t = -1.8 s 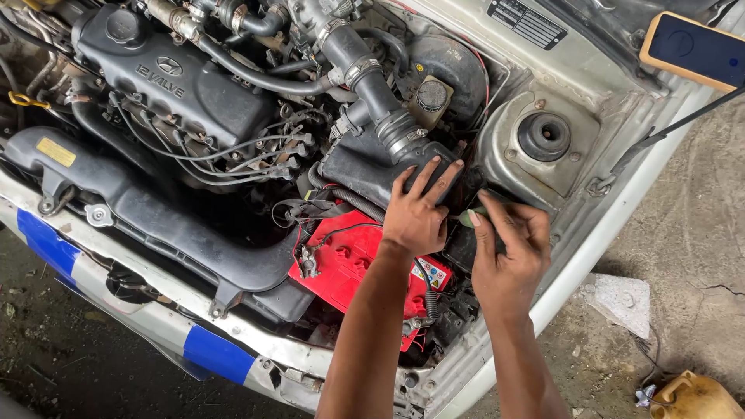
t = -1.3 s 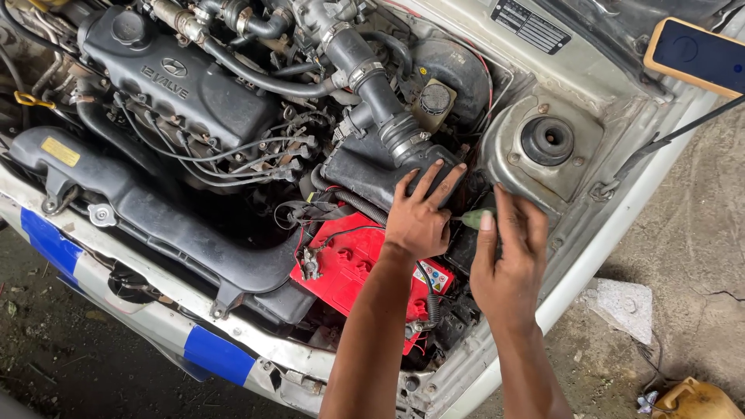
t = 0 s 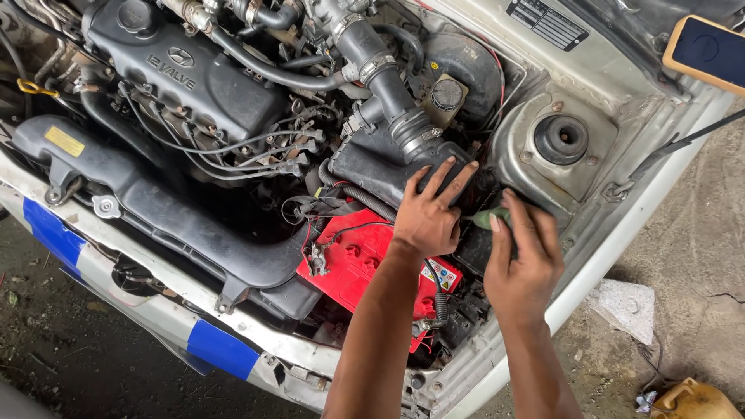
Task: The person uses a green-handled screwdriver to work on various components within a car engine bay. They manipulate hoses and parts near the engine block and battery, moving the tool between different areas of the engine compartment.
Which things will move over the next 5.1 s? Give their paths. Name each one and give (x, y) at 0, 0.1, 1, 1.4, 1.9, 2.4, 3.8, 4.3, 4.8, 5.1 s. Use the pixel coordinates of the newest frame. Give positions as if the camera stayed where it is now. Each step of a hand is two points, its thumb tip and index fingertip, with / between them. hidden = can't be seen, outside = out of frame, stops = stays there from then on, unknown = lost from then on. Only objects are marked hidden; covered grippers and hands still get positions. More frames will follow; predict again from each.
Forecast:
green-handled screwdriver: (488, 218) (490, 215) (486, 213) (488, 213) (481, 221) hidden (482, 241) (445, 165) (442, 155) (409, 130)
left hand: (456, 218)/(461, 212) (456, 218)/(460, 212) (456, 219)/(460, 213) (457, 217)/(460, 213) (454, 225)/(460, 216) (455, 231)/(460, 222) (456, 230)/(460, 219) (436, 137)/(416, 96) (426, 131)/(431, 115) (430, 128)/(429, 120)
right hand: (504, 216)/(508, 188) (505, 207)/(522, 180) (499, 221)/(511, 183) (505, 215)/(515, 179) (488, 212)/(507, 191) (472, 205)/(498, 215) (457, 229)/(486, 231) (431, 170)/(460, 159) (433, 151)/(455, 157) (416, 140)/(437, 119)

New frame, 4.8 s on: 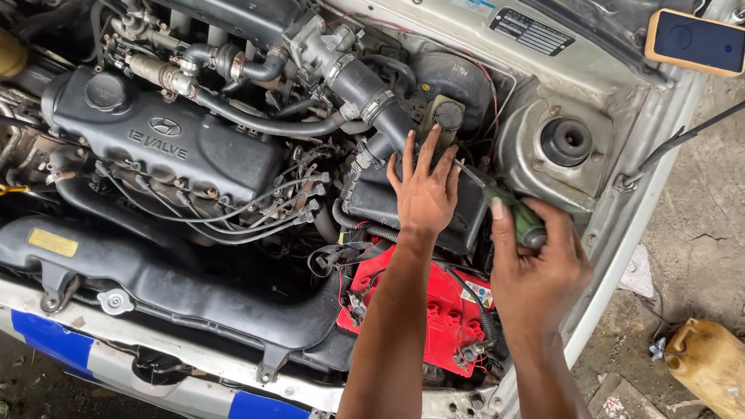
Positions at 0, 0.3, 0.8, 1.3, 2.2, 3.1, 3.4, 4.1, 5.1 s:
green-handled screwdriver: (509, 208) (482, 196) (426, 224) (467, 180) (459, 171) (446, 188) (451, 188) (433, 183) (456, 193)
left hand: (456, 167)/(456, 150) (459, 164)/(454, 154) (459, 158)/(456, 151) (453, 166)/(453, 153) (449, 168)/(451, 150) (449, 178)/(454, 149) (441, 181)/(453, 147) (459, 165)/(453, 152) (459, 166)/(453, 151)
right hand: (499, 205)/(523, 208) (494, 206)/(510, 182) (411, 220)/(412, 204) (473, 192)/(468, 167) (430, 175)/(456, 142) (432, 193)/(431, 162) (434, 189)/(441, 172) (420, 188)/(434, 171) (441, 202)/(470, 183)

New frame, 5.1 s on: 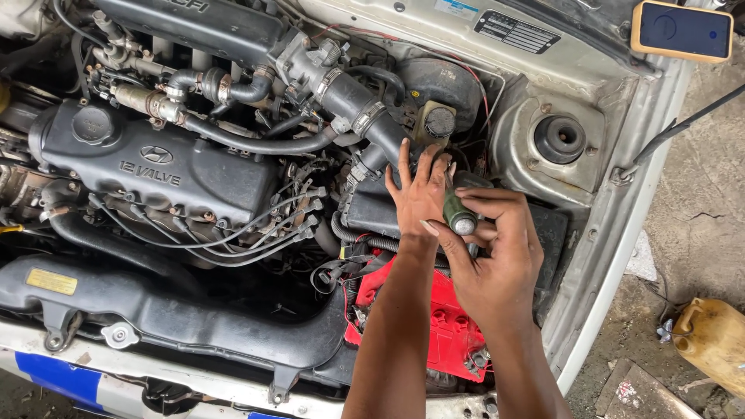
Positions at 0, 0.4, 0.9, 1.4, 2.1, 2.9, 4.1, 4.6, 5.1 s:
green-handled screwdriver: (456, 212) (452, 213) (453, 222) (449, 224) (441, 221) (443, 224) outside outside outside
left hand: (455, 174)/(449, 159) (457, 174)/(447, 158) (453, 176)/(448, 159) (445, 180)/(449, 158) (455, 172)/(448, 159) (456, 171)/(448, 158) (351, 325)/(345, 317) outside/(318, 398) outside/(302, 410)
right hand: (442, 221)/(469, 201) (433, 224)/(463, 205) (424, 230)/(460, 214) (419, 229)/(448, 209) (425, 223)/(433, 205) (426, 227)/(438, 211) outside outside outside

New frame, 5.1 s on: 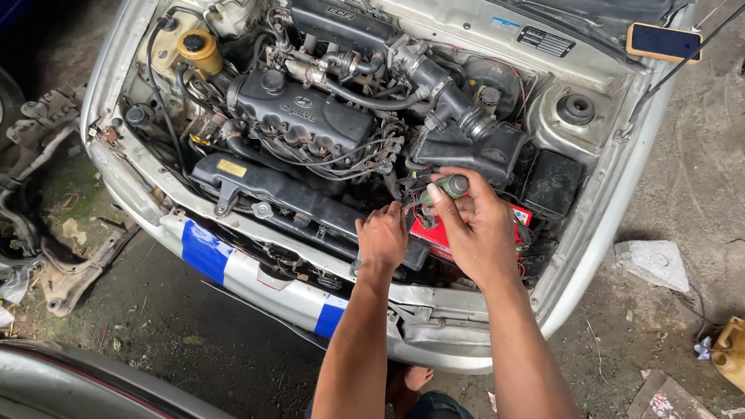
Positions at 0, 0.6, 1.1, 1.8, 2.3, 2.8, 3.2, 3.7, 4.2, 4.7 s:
green-handled screwdriver: (443, 189) (416, 133) (398, 118) (406, 112) (389, 93) (382, 95) (382, 100) (369, 98) (355, 82) (349, 85)
left hand: (403, 213)/(401, 213) (390, 172)/(387, 171) (380, 140)/(383, 131) (390, 134)/(397, 126) (374, 130)/(377, 122) (373, 131)/(375, 127) (371, 135)/(374, 118) (369, 135)/(380, 123) stops
right hand: (434, 191)/(440, 171) (409, 133)/(417, 122) (390, 125)/(403, 114) (399, 114)/(413, 111) (384, 95)/(397, 88) (378, 99)/(387, 89) (376, 103)/(386, 96) (361, 99)/(373, 95) (352, 85)/(356, 70) (346, 88)/(347, 78)

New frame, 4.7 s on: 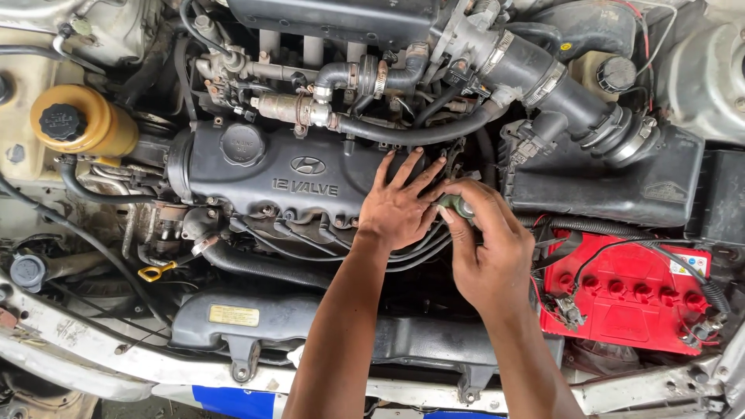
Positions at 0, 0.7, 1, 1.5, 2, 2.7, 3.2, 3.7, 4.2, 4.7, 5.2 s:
green-handled screwdriver: (455, 205) (462, 199) (460, 196) (453, 197) (459, 204) (454, 211) (446, 208) (447, 205) (443, 206) stops
right hand: (447, 208)/(448, 189) (455, 207)/(466, 177) (452, 201)/(463, 172) (445, 204)/(447, 160) (457, 212)/(461, 184) (442, 218)/(453, 182) (449, 217)/(433, 180) (442, 211)/(441, 187) (435, 208)/(435, 192) stops

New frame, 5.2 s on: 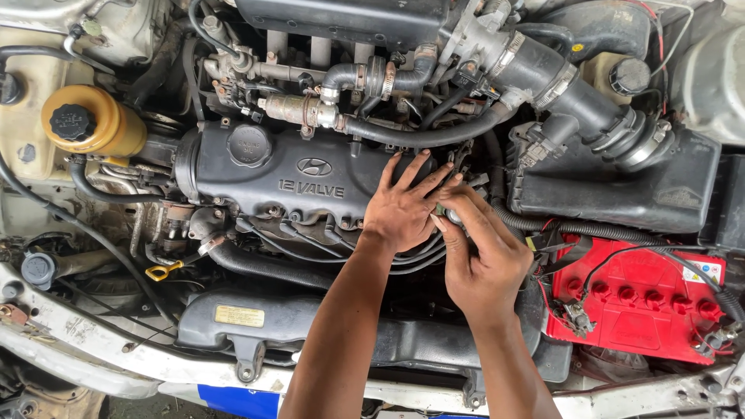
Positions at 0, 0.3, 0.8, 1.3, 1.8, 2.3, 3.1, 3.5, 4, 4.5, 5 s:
green-handled screwdriver: (447, 212) (501, 224) (503, 238) (485, 233) hidden hidden hidden hidden hidden (467, 245) hidden
left hand: (433, 214)/(450, 187) (448, 223)/(462, 181) (451, 233)/(464, 204) (448, 223)/(453, 209) (446, 223)/(447, 213) (451, 229)/(456, 214) (451, 232)/(451, 217) stops
right hand: (440, 213)/(442, 197) (514, 227)/(516, 203) (511, 240)/(520, 224) (480, 236)/(497, 222) (460, 227)/(494, 216) (463, 241)/(490, 218) (460, 227)/(500, 220) (469, 224)/(506, 228) (470, 223)/(498, 215) (474, 224)/(510, 218) (489, 232)/(515, 214)

